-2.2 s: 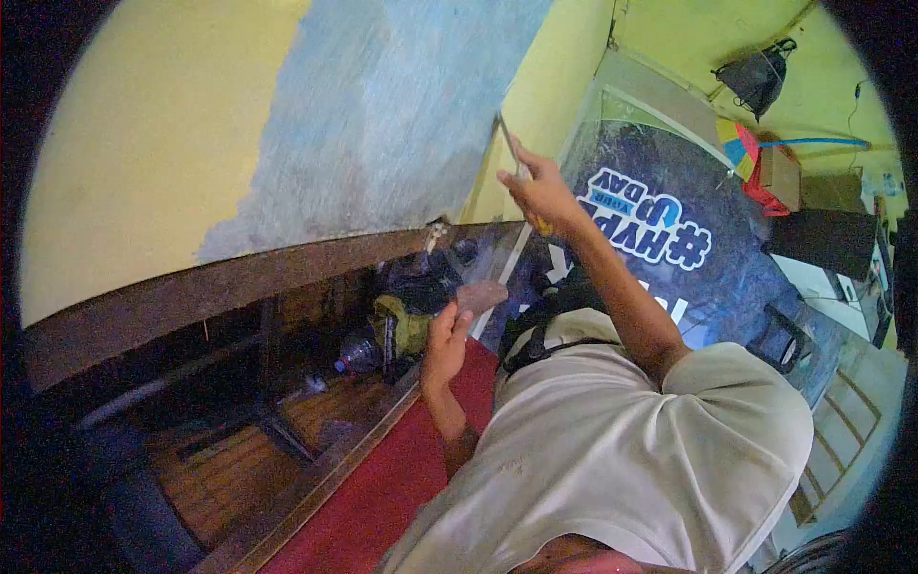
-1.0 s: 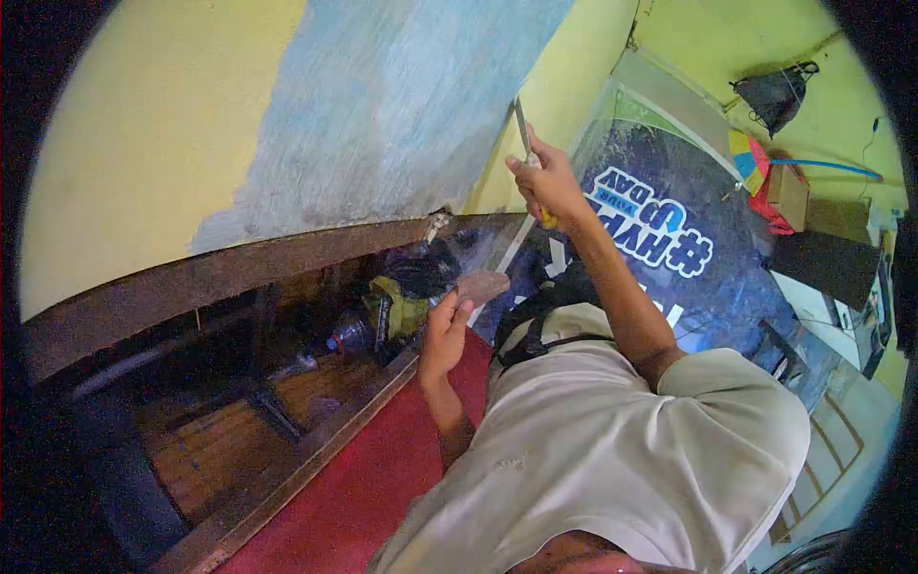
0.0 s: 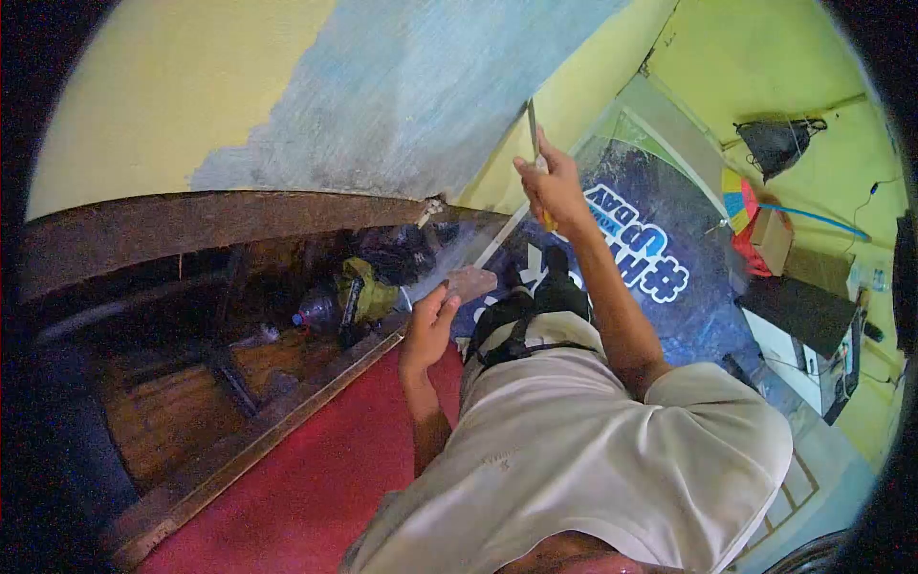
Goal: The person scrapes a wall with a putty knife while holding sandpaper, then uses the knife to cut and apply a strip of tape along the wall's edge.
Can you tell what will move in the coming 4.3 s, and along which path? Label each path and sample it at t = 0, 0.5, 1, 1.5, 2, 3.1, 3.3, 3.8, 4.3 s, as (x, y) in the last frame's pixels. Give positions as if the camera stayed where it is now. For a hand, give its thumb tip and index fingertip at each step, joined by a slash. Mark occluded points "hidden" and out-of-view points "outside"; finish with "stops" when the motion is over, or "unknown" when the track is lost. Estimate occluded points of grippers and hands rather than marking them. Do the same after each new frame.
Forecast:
yellow-handled putty knife: (539, 162) (547, 154) (546, 157) (550, 154) (550, 150) (540, 157) (544, 144) (523, 226) (559, 267)
reddish-brown sandpaper piece: (470, 284) (473, 286) (480, 283) (485, 284) (475, 287) (457, 293) (457, 295) (445, 302) (464, 288)
left hand: (456, 298)/(458, 283) (460, 305)/(463, 290) (465, 301)/(468, 291) (470, 300)/(472, 287) (461, 304)/(465, 289) (441, 305)/(444, 298) (441, 311)/(443, 307) (430, 315)/(435, 301) (448, 299)/(443, 302)
right hand: (517, 165)/(533, 129) (523, 154)/(540, 117) (521, 169)/(535, 129) (526, 172)/(538, 132) (523, 148)/(530, 122) (517, 149)/(527, 150) (518, 135)/(526, 131) (507, 237)/(508, 209) (536, 281)/(536, 258)

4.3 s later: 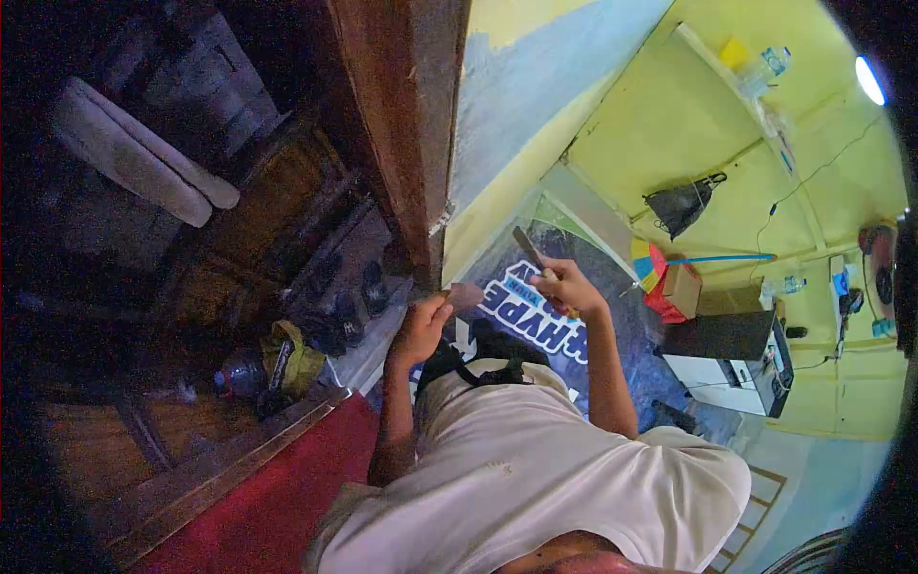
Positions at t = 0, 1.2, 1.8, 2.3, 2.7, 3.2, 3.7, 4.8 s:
yellow-handled putty knife: (546, 271) (493, 227) (495, 222) (499, 220) (501, 214) (505, 211) (520, 194) (522, 193)
reddish-brown sandpaper piece: (463, 296) (442, 336) (451, 320) (448, 312) (448, 301) (456, 291) (467, 279) (473, 265)
left hand: (449, 305)/(439, 312) (427, 346)/(429, 338) (439, 331)/(442, 320) (436, 322)/(439, 312) (436, 312)/(441, 302) (443, 300)/(448, 293) (459, 283)/(459, 285) (461, 271)/(456, 277)
right hand: (531, 282)/(524, 269) (474, 223)/(496, 199) (479, 212)/(501, 191) (481, 216)/(498, 197) (483, 208)/(505, 188) (493, 206)/(499, 197) (508, 190)/(517, 176) (506, 194)/(508, 190)

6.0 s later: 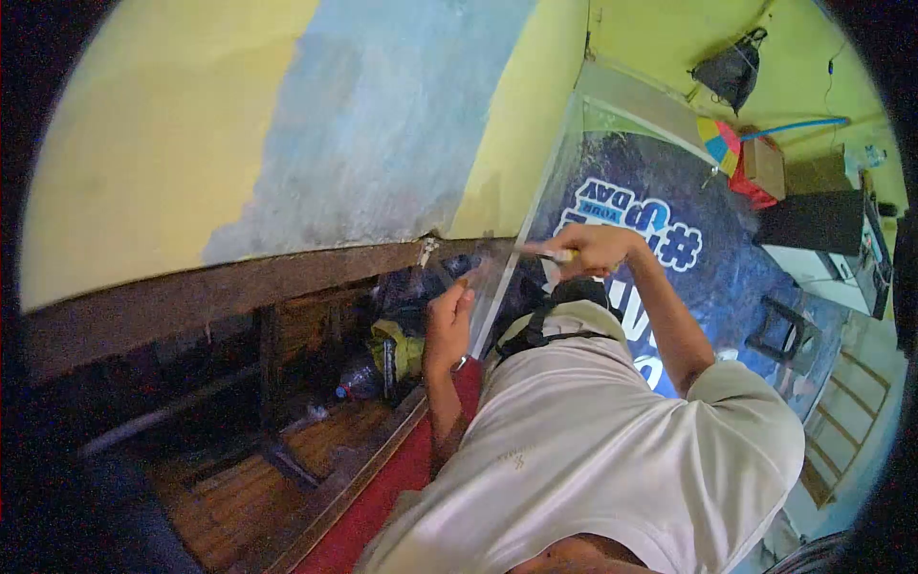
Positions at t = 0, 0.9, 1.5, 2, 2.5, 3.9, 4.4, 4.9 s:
yellow-handled putty knife: (549, 254) (491, 206) (495, 174) (510, 150) stops
reddish-brown sandpaper piece: (485, 273) (443, 311) (435, 310) (444, 303) (455, 283) (471, 281) (470, 285) (467, 290)
left hand: (465, 292)/(469, 285) (429, 329)/(436, 330) (426, 328)/(431, 323) (435, 319)/(441, 308) (445, 299)/(448, 300) (460, 299)/(464, 285) (458, 301)/(464, 290) (455, 305)/(460, 291)
right hand: (550, 275)/(521, 243) (475, 221)/(481, 170) (476, 189)/(490, 143) (499, 181)/(504, 130) (498, 180)/(502, 131) (500, 170)/(505, 118) (496, 174)/(500, 123) (496, 170)/(503, 125)

